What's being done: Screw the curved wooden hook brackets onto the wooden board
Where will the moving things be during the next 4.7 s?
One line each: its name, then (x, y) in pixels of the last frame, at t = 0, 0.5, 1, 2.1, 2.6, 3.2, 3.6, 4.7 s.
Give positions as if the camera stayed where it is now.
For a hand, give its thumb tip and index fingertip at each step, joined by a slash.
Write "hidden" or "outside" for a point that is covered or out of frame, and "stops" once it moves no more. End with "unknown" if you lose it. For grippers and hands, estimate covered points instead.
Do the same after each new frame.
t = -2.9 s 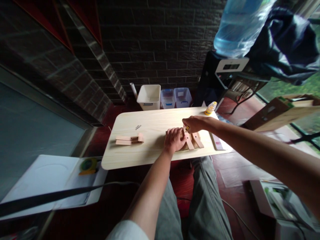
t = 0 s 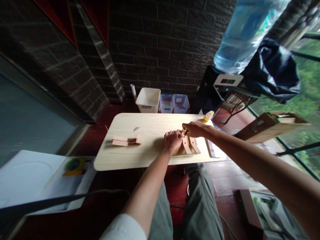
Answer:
yellow and black screwdriver: (186, 131) (186, 131) (188, 130) (187, 132) (187, 130) (188, 130) (187, 131) (192, 120)
right hand: (186, 136)/(186, 131) (185, 136)/(185, 131) (186, 136)/(187, 131) (186, 137)/(186, 132) (183, 136)/(182, 130) (182, 134)/(182, 130) (183, 133)/(183, 129) (192, 122)/(190, 117)

